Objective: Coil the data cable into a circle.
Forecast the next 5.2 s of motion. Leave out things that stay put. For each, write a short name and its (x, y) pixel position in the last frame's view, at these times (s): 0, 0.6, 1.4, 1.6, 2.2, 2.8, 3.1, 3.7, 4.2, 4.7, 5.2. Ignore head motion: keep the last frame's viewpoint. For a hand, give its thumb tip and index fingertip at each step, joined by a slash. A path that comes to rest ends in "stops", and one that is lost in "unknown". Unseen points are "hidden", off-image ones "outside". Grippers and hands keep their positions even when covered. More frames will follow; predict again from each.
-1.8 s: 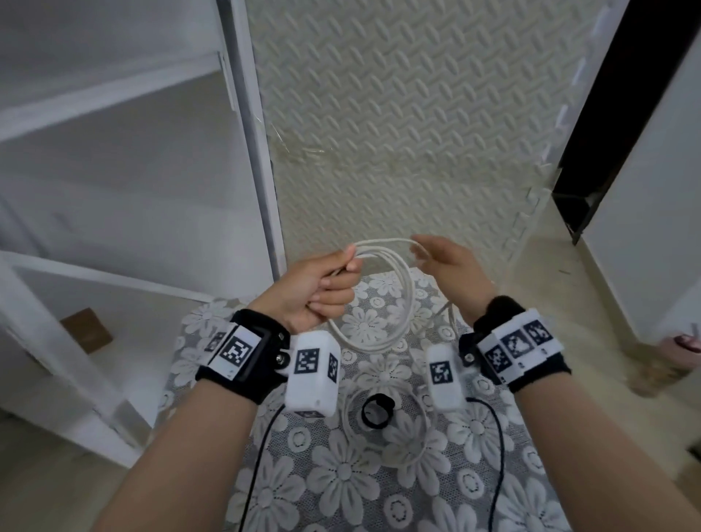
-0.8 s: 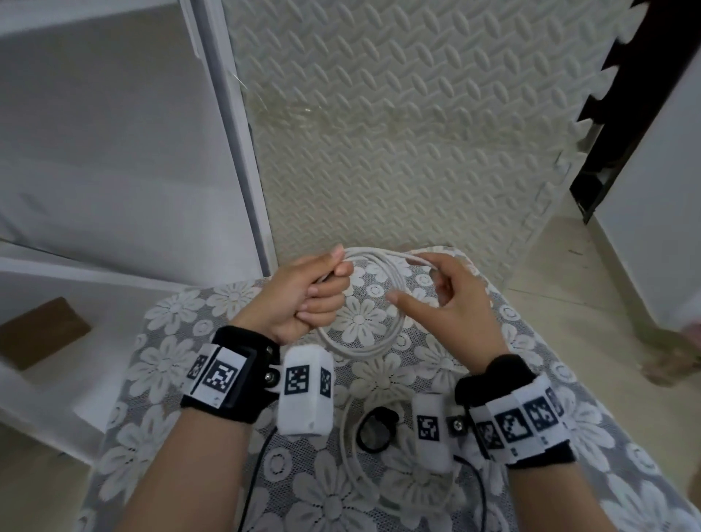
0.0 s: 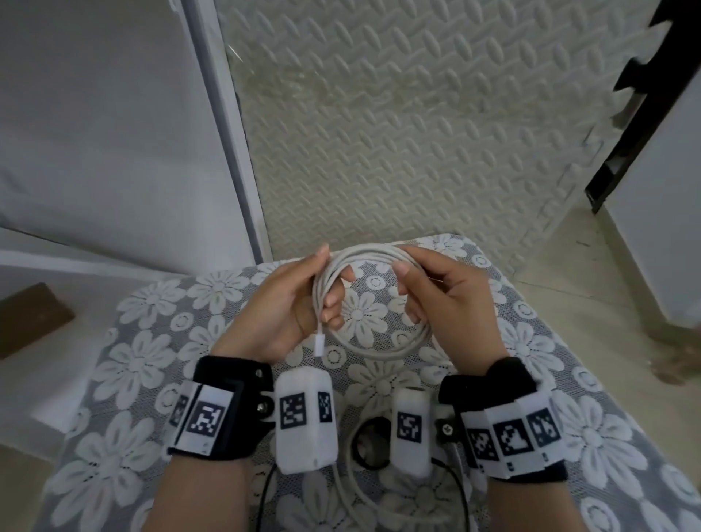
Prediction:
white data cable: (372, 299) (358, 313) (359, 323) (355, 325) (328, 297) (297, 286) (278, 279) (317, 284) (322, 286) (315, 282) (315, 283)
left hand: (327, 247)/(355, 280) (342, 253)/(329, 288) (351, 268)/(364, 306) (359, 275)/(337, 309) (291, 242)/(286, 282) (245, 233)/(246, 271) (219, 229)/(225, 269) (270, 233)/(269, 270) (277, 235)/(275, 273) (264, 231)/(267, 270) (267, 232)/(267, 269)
right hand: (397, 263)/(385, 249) (371, 291)/(372, 266) (368, 292)/(368, 286) (359, 298)/(359, 282) (395, 299)/(401, 260) (491, 281)/(484, 267) (516, 290)/(510, 273) (415, 300)/(409, 314) (399, 280)/(386, 292) (431, 262)/(415, 270) (387, 301)/(396, 290)

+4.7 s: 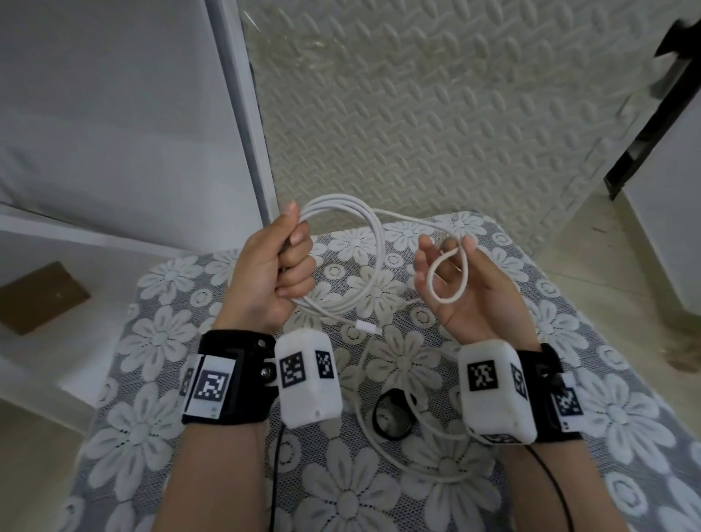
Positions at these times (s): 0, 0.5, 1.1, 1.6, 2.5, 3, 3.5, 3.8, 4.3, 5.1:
white data cable: (340, 256) (338, 257) (313, 246) (312, 246) (336, 256) (355, 267) (360, 273) (366, 255) (385, 274) (373, 281)
left hand: (289, 202)/(291, 242) (291, 203)/(291, 241) (259, 196)/(268, 236) (259, 196)/(267, 235) (286, 201)/(287, 240) (311, 206)/(307, 246) (323, 214)/(314, 251) (317, 201)/(317, 240) (348, 218)/(364, 253) (343, 217)/(343, 253)
right hand: (459, 237)/(442, 244) (409, 278)/(419, 267) (465, 268)/(463, 262) (454, 290)/(453, 280) (439, 247)/(426, 234) (417, 254)/(411, 247) (446, 229)/(432, 237) (424, 233)/(397, 245) (417, 238)/(405, 257) (390, 275)/(390, 265)

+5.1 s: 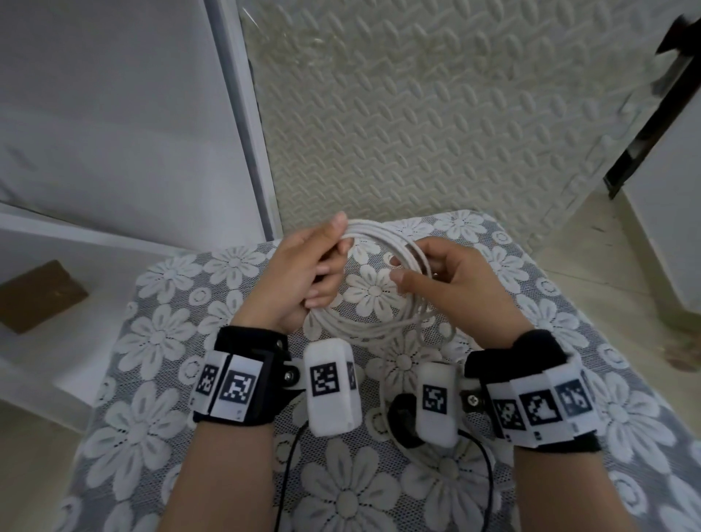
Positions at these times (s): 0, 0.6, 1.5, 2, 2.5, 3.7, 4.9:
white data cable: (372, 280) (349, 245) (354, 242) (403, 193) (365, 204) (282, 188) (378, 335)
left hand: (342, 215)/(343, 252) (294, 197)/(312, 221) (302, 158)/(306, 195) (345, 80)/(336, 127) (319, 105)/(309, 142) (225, 87)/(214, 126) (375, 257)/(361, 311)
right hand: (390, 273)/(390, 263) (468, 208)/(436, 236) (583, 162)/(593, 134) (699, 104)/(656, 103) (667, 189)/(641, 138) (539, 148)/(518, 182) (354, 308)/(374, 317)

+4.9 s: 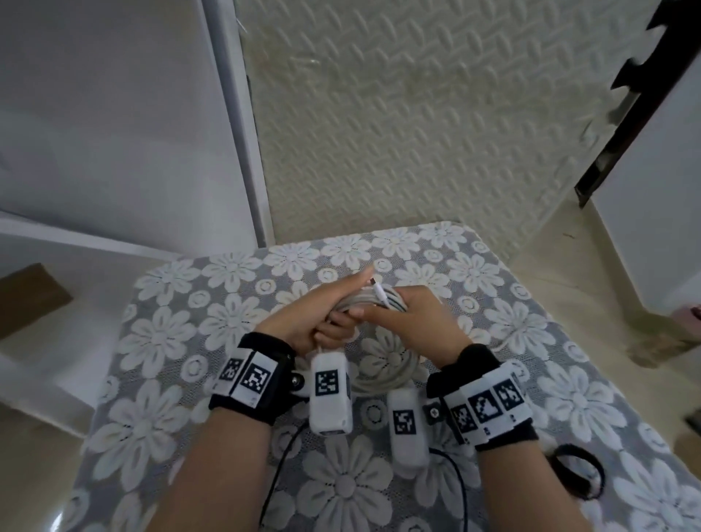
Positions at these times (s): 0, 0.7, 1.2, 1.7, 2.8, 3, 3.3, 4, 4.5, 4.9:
white data cable: (372, 335) (366, 327) (366, 312) (368, 332) (331, 272) (334, 268) (343, 266) (346, 325) (348, 303) (332, 276)
left hand: (370, 264)/(357, 312) (375, 271)/(353, 302) (351, 256)/(346, 284) (370, 280)/(346, 311) (289, 230)/(292, 262) (291, 229)/(295, 260) (298, 229)/(304, 259) (332, 249)/(355, 305) (326, 245)/(325, 279) (294, 230)/(299, 259)
right hand: (350, 310)/(367, 318) (353, 300)/(377, 313) (385, 286)/(390, 295) (358, 297)/(357, 304) (401, 266)/(389, 265) (379, 273)/(377, 273) (380, 252)/(384, 263) (365, 289)/(349, 292) (371, 288)/(372, 286) (386, 265)/(380, 261)

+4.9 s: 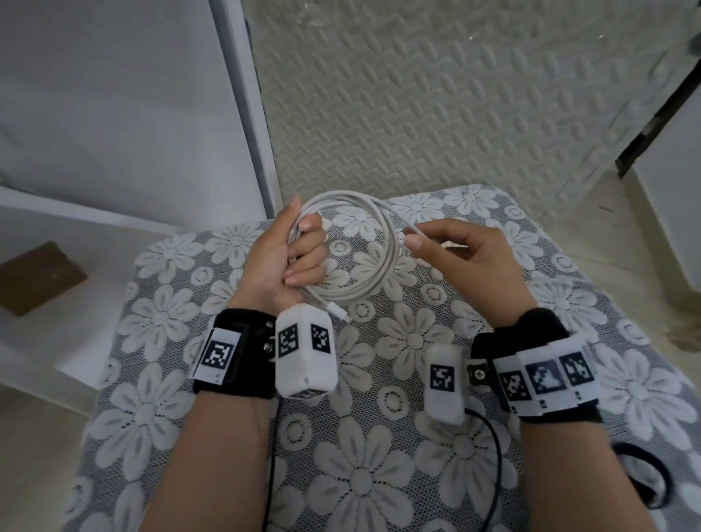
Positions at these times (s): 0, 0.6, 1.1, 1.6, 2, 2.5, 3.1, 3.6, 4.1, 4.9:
white data cable: (344, 248) (368, 247) (364, 282) (360, 268) (342, 256) (336, 237) (366, 245) (366, 273) (372, 294) (368, 257)
left hand: (299, 196)/(305, 228) (323, 211)/(334, 234) (338, 216)/(368, 252) (334, 211)/(338, 241) (310, 202)/(318, 229) (290, 196)/(304, 214) (321, 205)/(332, 226) (330, 207)/(357, 247) (357, 232)/(363, 270) (332, 200)/(336, 234)
right hand: (408, 233)/(400, 230) (407, 237)/(389, 233) (395, 257)/(379, 262) (401, 242)/(389, 253) (416, 231)/(410, 241) (414, 250)/(398, 211) (388, 243)/(390, 230) (399, 253)/(388, 250) (390, 272)/(377, 267) (405, 245)/(396, 241)

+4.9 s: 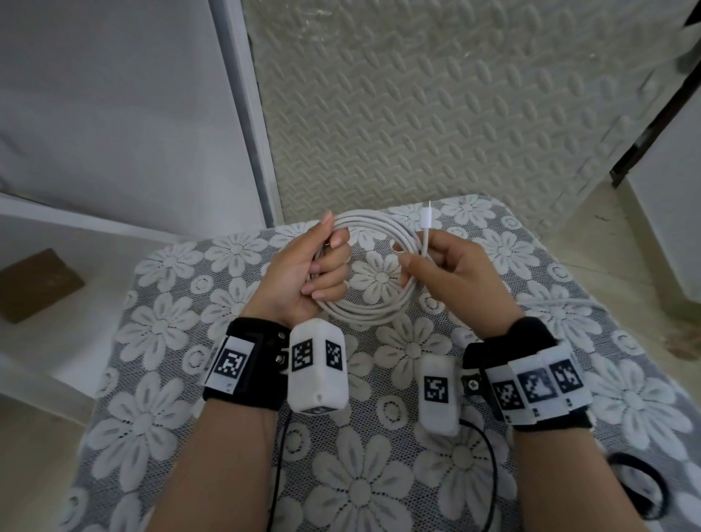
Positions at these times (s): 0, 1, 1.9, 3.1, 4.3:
white data cable: (367, 267) (372, 313) (377, 298) (357, 260) (368, 295)
left hand: (331, 211)/(336, 243) (367, 232)/(361, 286) (349, 237)/(371, 270) (318, 209)/(324, 236) (349, 243)/(373, 274)
right hand: (404, 254)/(395, 251) (383, 272)/(352, 245) (400, 259)/(384, 249) (404, 254)/(402, 224) (386, 270)/(393, 292)

